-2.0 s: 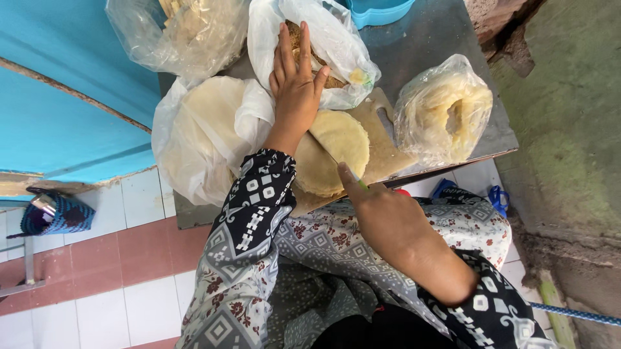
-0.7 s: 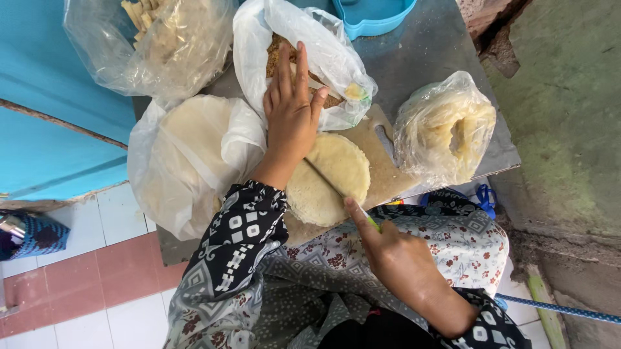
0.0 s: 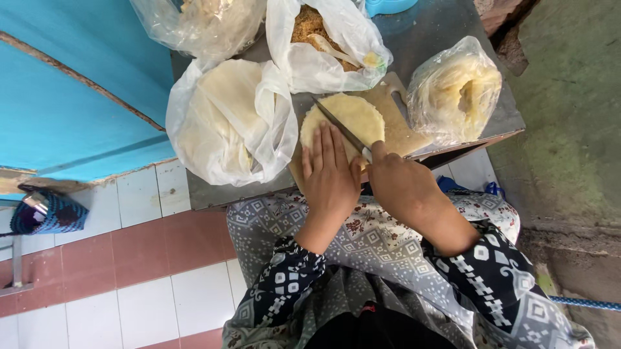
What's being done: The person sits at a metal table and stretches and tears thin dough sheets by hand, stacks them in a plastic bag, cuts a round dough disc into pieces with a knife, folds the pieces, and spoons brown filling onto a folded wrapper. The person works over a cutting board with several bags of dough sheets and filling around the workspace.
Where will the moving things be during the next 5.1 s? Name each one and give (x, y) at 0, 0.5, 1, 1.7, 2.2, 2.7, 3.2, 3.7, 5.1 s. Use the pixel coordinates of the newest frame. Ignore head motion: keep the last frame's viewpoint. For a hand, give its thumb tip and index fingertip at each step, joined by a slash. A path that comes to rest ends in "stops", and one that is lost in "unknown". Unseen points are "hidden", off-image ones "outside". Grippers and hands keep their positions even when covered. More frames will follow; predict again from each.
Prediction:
knife with green and white handle: (355, 142) (364, 149) (366, 164) (357, 147) (373, 170) (364, 165) (389, 162) (354, 140) (366, 160)
left hand: (357, 157)/(332, 125) (354, 156)/(333, 124) (358, 157)/(333, 123) (358, 160)/(333, 127) (357, 161)/(331, 127) (356, 156)/(331, 124) (314, 114)/(306, 102) (321, 117)/(314, 104) (326, 121)/(316, 105)
right hand: (373, 170)/(384, 160) (383, 170)/(390, 165) (382, 193)/(394, 194) (372, 174)/(384, 168) (387, 189)/(398, 185) (398, 202)/(397, 191) (409, 208)/(414, 174) (380, 174)/(357, 131) (396, 202)/(378, 157)

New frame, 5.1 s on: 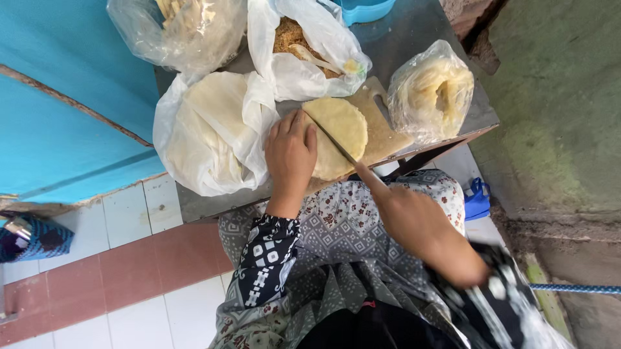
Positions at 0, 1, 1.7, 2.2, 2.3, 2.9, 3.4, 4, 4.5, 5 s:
knife with green and white handle: (353, 162) (487, 66) (392, 111) (393, 107) (394, 106) (361, 142) (341, 150) (328, 146) (477, 197) (469, 69)
left hand: (312, 127)/(301, 112) (307, 122)/(292, 121) (317, 127)/(305, 112) (316, 122)/(313, 113) (319, 119)/(319, 112) (303, 136)/(286, 115) (300, 152)/(299, 138) (300, 153)/(302, 137) (310, 150)/(291, 145) (309, 145)/(295, 140)
right hand: (385, 201)/(364, 159) (492, 99)/(508, 71) (379, 153)/(381, 151) (380, 147)/(379, 144) (380, 147)/(379, 143) (373, 172)/(382, 149) (364, 167)/(374, 154) (354, 168)/(359, 154) (485, 230)/(489, 229) (478, 99)/(489, 69)

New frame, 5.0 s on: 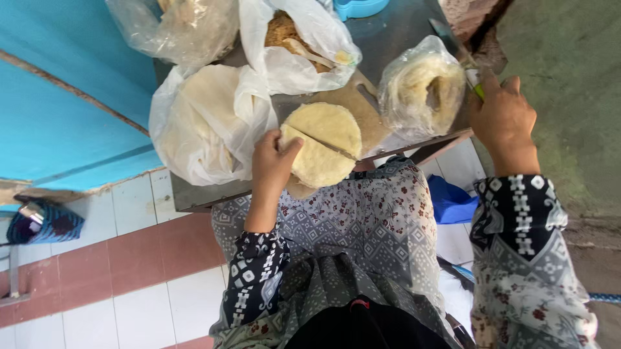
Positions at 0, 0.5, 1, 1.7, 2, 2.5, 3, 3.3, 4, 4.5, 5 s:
knife with green and white handle: (466, 66) (456, 72) (456, 72) (456, 72) (456, 72) (456, 72) (456, 72) (458, 74) (368, 156) (329, 169) (328, 175)
thick stack of pale dough sheets: (321, 143) (315, 160) (344, 162) (328, 124) (332, 126) (334, 126) (333, 129) (323, 147) (320, 150) (320, 150) (326, 145)
left hand: (301, 139)/(288, 134) (304, 157)/(300, 136) (311, 178)/(326, 150) (311, 112)/(301, 103) (311, 116)/(302, 111) (317, 127)/(307, 117) (318, 128)/(315, 115) (306, 156)/(294, 136) (273, 151)/(270, 140) (253, 151)/(251, 142) (314, 151)/(302, 126)
right hand: (473, 97)/(487, 66) (388, 135)/(391, 109) (358, 170)/(359, 142) (353, 136)/(365, 136) (357, 136)/(370, 137) (350, 138)/(365, 129) (381, 125)/(387, 116) (471, 112)/(473, 86) (378, 195)/(391, 173) (341, 206)/(356, 191) (337, 207)/(352, 197)

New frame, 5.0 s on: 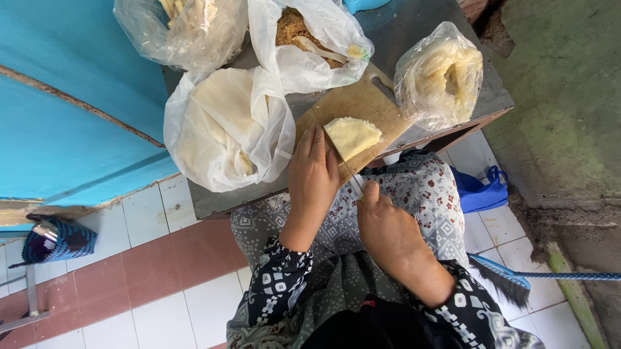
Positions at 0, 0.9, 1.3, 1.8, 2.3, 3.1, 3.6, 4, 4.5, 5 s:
knife with green and white handle: (349, 173) (350, 173) (351, 173) (349, 161) (355, 169) (349, 161) (485, 227) (467, 31) (449, 28) (449, 28)
thick stack of pale dough sheets: (344, 142) (345, 142) (345, 142) (347, 141) (349, 141) (345, 131) (343, 133) (340, 141) (325, 163) (292, 208)
left hand: (332, 149)/(319, 124) (330, 145)/(320, 122) (331, 146)/(319, 124) (334, 147)/(322, 124) (335, 149)/(322, 128) (331, 138)/(319, 119) (328, 143)/(321, 119) (336, 153)/(318, 132) (339, 168)/(324, 142) (288, 206)/(291, 177)
right hand: (359, 204)/(374, 193) (360, 205)/(375, 198) (360, 205)/(376, 197) (359, 193)/(375, 192) (366, 201)/(382, 198) (358, 188)/(372, 180) (492, 254)/(502, 235) (488, 67)/(494, 45) (504, 36)/(497, 29) (360, 136)/(356, 102)

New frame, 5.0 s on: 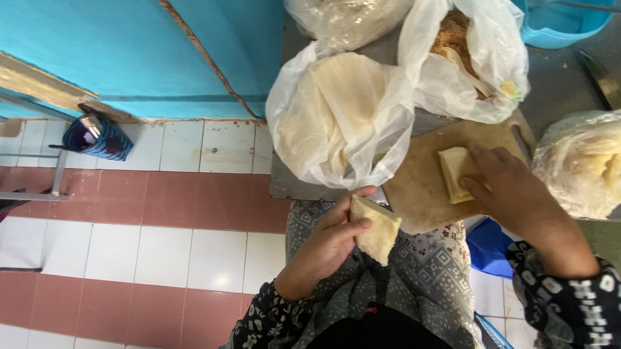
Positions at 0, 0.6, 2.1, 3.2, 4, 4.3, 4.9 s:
thick stack of pale dough sheets: (375, 229) (428, 201) (372, 111) (348, 160) stops
white plastic bag of dough sheets: (340, 116) (340, 116) (353, 122) (332, 126) stops
thin quarter-circle dough wrapper: hidden hidden hidden (445, 157) (455, 128) (362, 141) (362, 145)
left hand: (368, 224)/(374, 190) (433, 201)/(418, 168) (358, 102)/(359, 97) (411, 174)/(411, 159) (440, 133)/(448, 134) (336, 142)/(343, 131) (332, 145)/(338, 140)
right hand: (463, 178)/(473, 141) (462, 187)/(437, 160) (299, 145)/(301, 139) (447, 179)/(448, 158) (466, 154)/(463, 139) (378, 144)/(376, 138) (371, 135)/(366, 136)

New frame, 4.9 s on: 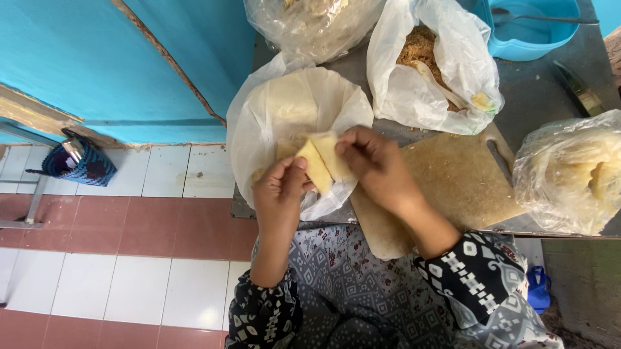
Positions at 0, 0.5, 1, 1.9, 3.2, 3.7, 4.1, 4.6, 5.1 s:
thin quarter-circle dough wrapper: (330, 157) (299, 173) (322, 158) (431, 164) (469, 160) stops
thin quarter-circle dough wrapper: hidden hidden hidden (341, 168) (405, 191) (417, 199) stops
small bunch of quarter-circle dough wrappers: hidden hidden hidden hidden (484, 152) (487, 158) (467, 154) (442, 175) (376, 159)
left hand: (300, 159)/(309, 155) (282, 162)/(286, 169) (318, 173)/(325, 158) (329, 179)/(337, 172) (397, 188)/(402, 160) (376, 221)/(356, 232) (449, 160)/(446, 150) (424, 171)/(427, 166) (361, 139)/(371, 138)
right hand: (342, 149)/(337, 150) (320, 190)/(309, 168) (341, 167)/(334, 159) (447, 188)/(437, 173) (423, 190)/(417, 176) (449, 146)/(447, 140) (477, 163)/(475, 159) (458, 173)/(452, 168) (514, 156)/(516, 156)

